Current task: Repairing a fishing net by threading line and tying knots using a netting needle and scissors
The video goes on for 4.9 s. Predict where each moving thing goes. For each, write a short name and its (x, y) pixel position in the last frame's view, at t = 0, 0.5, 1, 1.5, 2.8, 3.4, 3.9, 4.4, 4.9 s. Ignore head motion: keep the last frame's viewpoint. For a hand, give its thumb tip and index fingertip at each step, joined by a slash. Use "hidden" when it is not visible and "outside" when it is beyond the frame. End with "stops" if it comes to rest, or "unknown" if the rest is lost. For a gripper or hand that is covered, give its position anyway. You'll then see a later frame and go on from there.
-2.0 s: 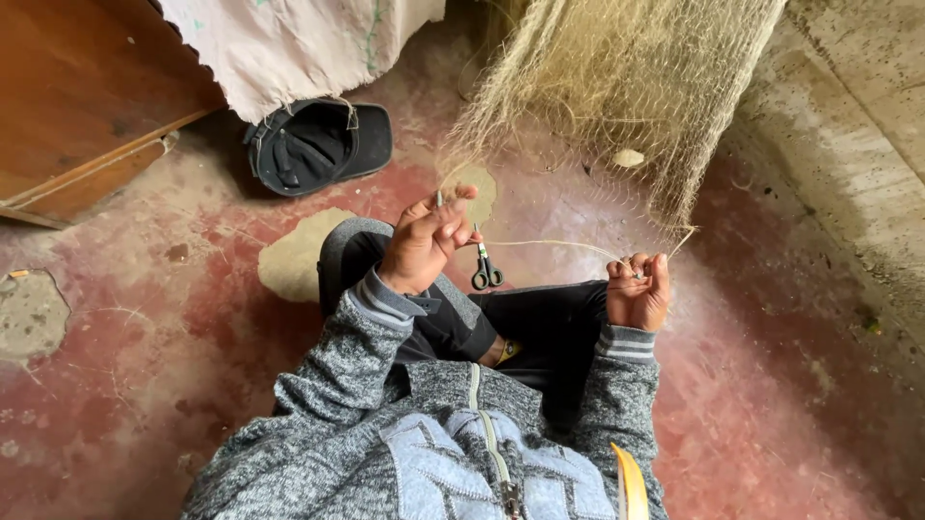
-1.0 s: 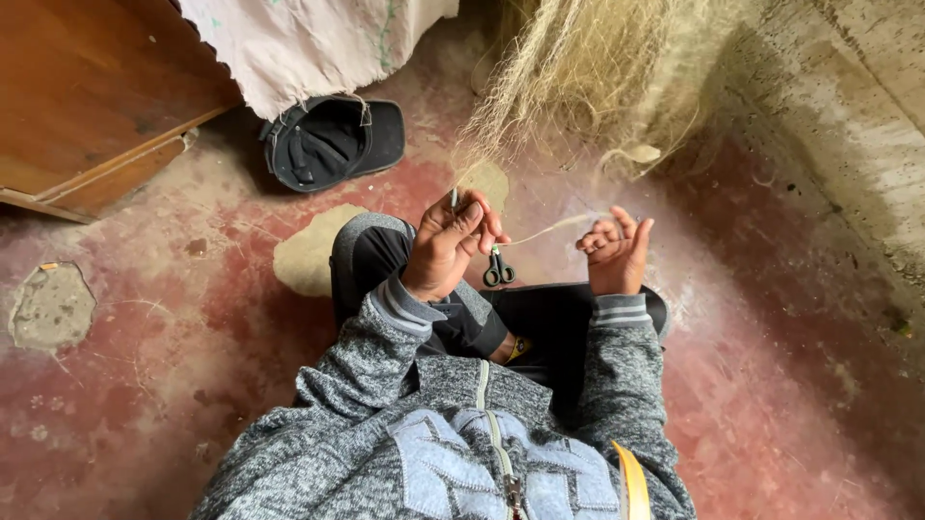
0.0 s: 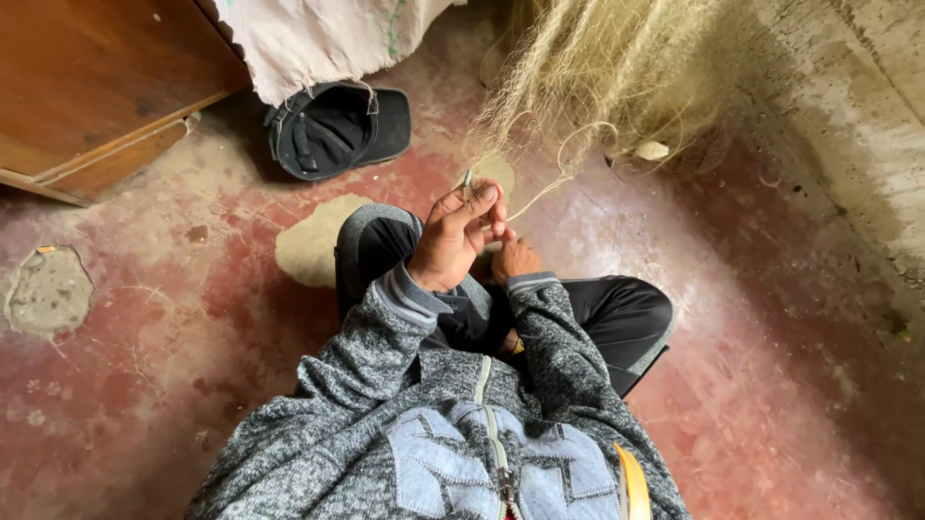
black-handled scissors: hidden hidden hidden (479, 261) (492, 290) (532, 247) (531, 245) (534, 243) (555, 237)
left hand: (492, 191)/(501, 190) (491, 194)/(501, 186) (496, 196)/(505, 189) (489, 195)/(499, 191) (501, 199)/(509, 199) (504, 216)/(511, 213) (502, 220)/(507, 215) (503, 221)/(506, 216) (464, 199)/(472, 203)
right hand: (502, 254)/(506, 255) (479, 280)/(485, 265) (465, 271)/(473, 259) (483, 244)/(486, 245) (498, 310)/(486, 278) (536, 272)/(534, 228) (536, 267)/(530, 226) (539, 266)/(533, 228) (560, 263)/(558, 240)

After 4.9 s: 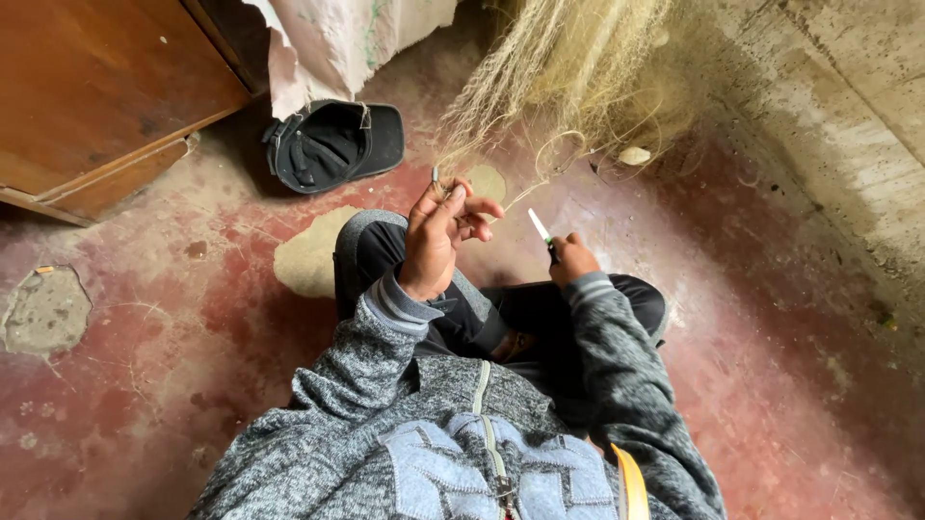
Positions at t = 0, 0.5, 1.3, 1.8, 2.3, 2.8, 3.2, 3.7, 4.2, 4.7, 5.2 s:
black-handled scissors: (548, 238) (537, 238) (548, 278) stops
yellow netting needle: (630, 484) (630, 484) (608, 487) (566, 158) (640, 195) (632, 196) (610, 161) (597, 143) (620, 200) (640, 224) (626, 227)
pale fishing net with edge cord: (575, 75) (565, 79) (571, 84) (565, 92) (567, 97) (567, 101) (559, 102) (554, 99) (558, 101) (567, 102) (567, 107)
left hand: (461, 187)/(468, 192) (462, 195)/(459, 208) (468, 205)/(473, 219) (476, 208)/(497, 214) (470, 203)/(485, 216) (467, 207)/(481, 218) (472, 207)/(485, 211) (474, 231)/(484, 216) (459, 204)/(471, 214) (457, 206)/(467, 214) (468, 211)/(475, 222)
right hand: (554, 264)/(551, 242) (539, 256)/(535, 242) (588, 440)/(565, 423) (545, 169)/(534, 171) (632, 193)/(619, 185) (633, 204)/(621, 200) (609, 174)/(592, 168) (591, 155)/(578, 155) (632, 194)/(620, 182) (660, 223)/(653, 215) (640, 224)/(631, 221)

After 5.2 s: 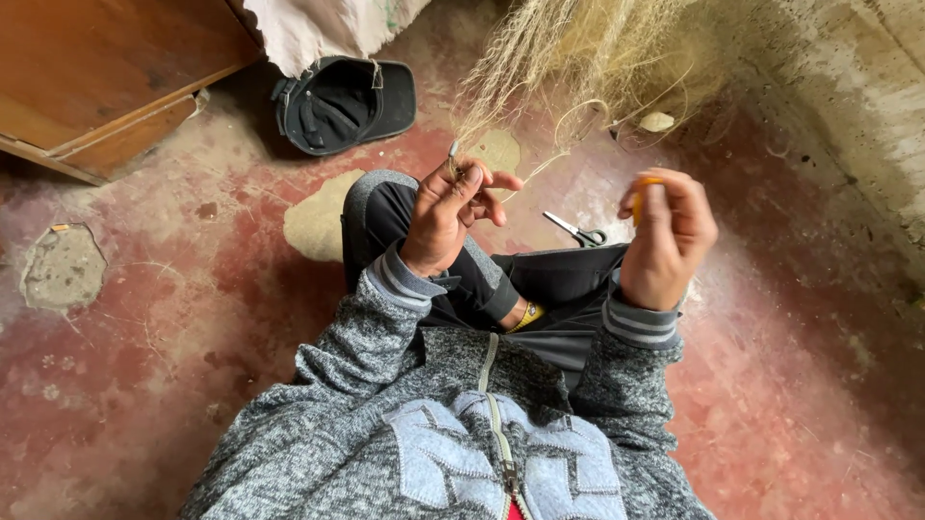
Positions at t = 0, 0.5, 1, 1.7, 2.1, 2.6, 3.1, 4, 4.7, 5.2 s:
yellow netting needle: (643, 195) (542, 157) (564, 197) (545, 144) (534, 225) (566, 181) (514, 139) (496, 160) (544, 122) hidden
left hand: (476, 170)/(484, 182) (485, 187)/(493, 200) (452, 156)/(463, 167) (471, 161)/(483, 172) (467, 139)/(479, 150) (478, 143)/(489, 153) (477, 151)/(490, 164) (482, 156)/(496, 169) (472, 143)/(483, 155) (489, 158)/(497, 170)
right hand: (659, 183)/(649, 180) (561, 153)/(543, 151) (568, 191)/(559, 185) (558, 149)/(551, 143) (542, 227)/(533, 226) (565, 177)/(564, 168) (524, 134)/(520, 130) (500, 152)/(491, 146) (560, 129)/(541, 112) (431, 244)/(411, 225)

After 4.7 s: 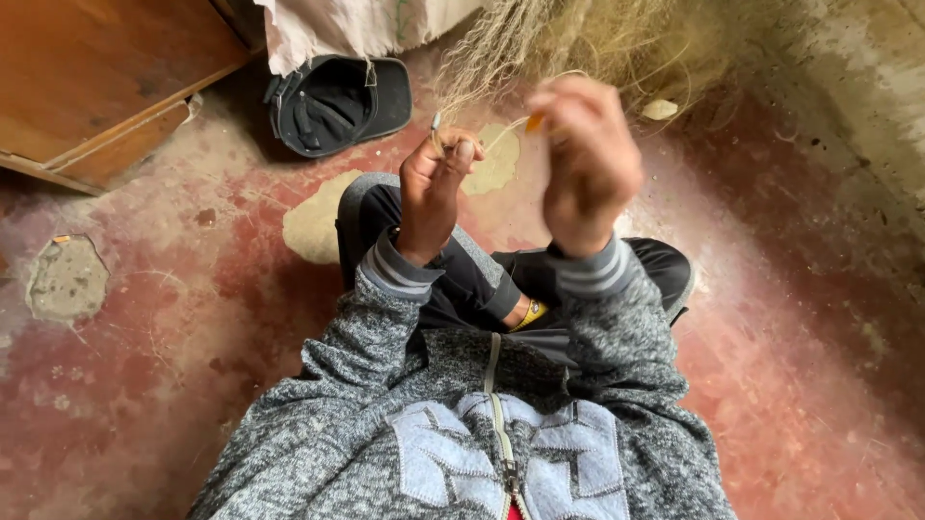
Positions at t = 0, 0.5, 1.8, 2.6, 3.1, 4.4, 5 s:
yellow netting needle: (536, 121) hidden (536, 181) (540, 183) (549, 153) (537, 151) (532, 152)
pale fishing net with edge cord: (581, 43) (590, 56) (589, 46) (574, 48) (575, 50) (560, 53) (558, 55)
left hand: (463, 143)/(476, 154) (483, 157)/(492, 169) (501, 167)/(507, 172) (487, 158)/(487, 155) (485, 157)/(483, 153) (475, 172)/(479, 161) (460, 165)/(469, 170)
right hand: (554, 128)/(532, 111) (424, 250)/(402, 232) (532, 181)/(525, 171) (518, 178)/(515, 159) (517, 152)/(510, 154) (494, 140)/(494, 135) (494, 137)/(493, 128)

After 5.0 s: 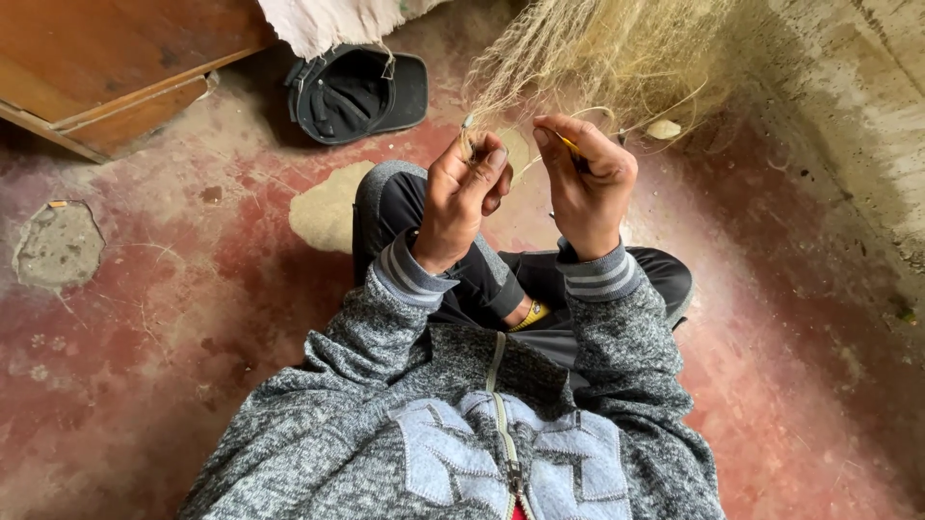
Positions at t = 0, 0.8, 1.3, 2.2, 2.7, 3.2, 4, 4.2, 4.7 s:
yellow netting needle: (569, 144) (563, 145) (577, 153) (582, 166) (558, 166) (577, 154) (598, 141) (600, 144) (646, 161)
pale fishing net with edge cord: (603, 55) (590, 59) (612, 62) (617, 62) (610, 59) (602, 46) (628, 31) (632, 32) (631, 42)
left hand: (497, 153)/(504, 159) (502, 161)/(510, 151) (511, 153)/(521, 148) (511, 152)/(518, 161) (497, 148)/(510, 160) (478, 129)/(487, 143) (503, 112)/(503, 141) (508, 117)/(511, 134) (521, 135)/(530, 144)
right hand: (534, 128)/(534, 119) (529, 126)/(530, 118) (541, 138)/(542, 130) (550, 141)/(548, 136) (532, 158)/(532, 132) (550, 143)/(554, 143) (574, 131)/(576, 134) (576, 135)/(578, 137) (635, 160)/(623, 160)

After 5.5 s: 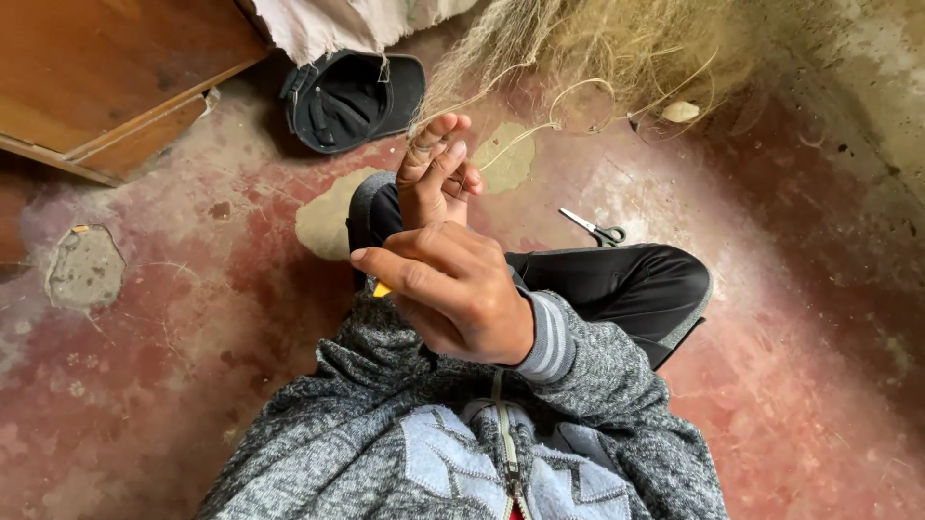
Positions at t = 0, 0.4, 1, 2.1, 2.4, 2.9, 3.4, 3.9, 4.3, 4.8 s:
yellow netting needle: (383, 287) (380, 305) (485, 242) (593, 169) (578, 163) (525, 120) (521, 128) (529, 130) (536, 140) (539, 150)
pale fishing net with edge cord: (593, 52) (587, 48) (605, 49) (600, 35) (594, 35) (591, 31) (590, 34) (599, 36) (600, 39) (603, 43)
left hand: (462, 150)/(457, 126) (475, 162)/(471, 134) (480, 154)/(489, 160) (462, 155)/(474, 161) (464, 157)/(475, 163) (462, 160)/(474, 162) (458, 153)/(470, 160) (465, 161)/(477, 167) stops
right hand: (394, 285)/(360, 257) (388, 301)/(360, 273) (471, 247)/(474, 230) (594, 172)/(589, 153) (572, 170)/(561, 162) (546, 117)/(523, 107) (533, 126)/(516, 118) (546, 124)/(529, 118) (544, 137)/(530, 133) (536, 151)/(529, 139)

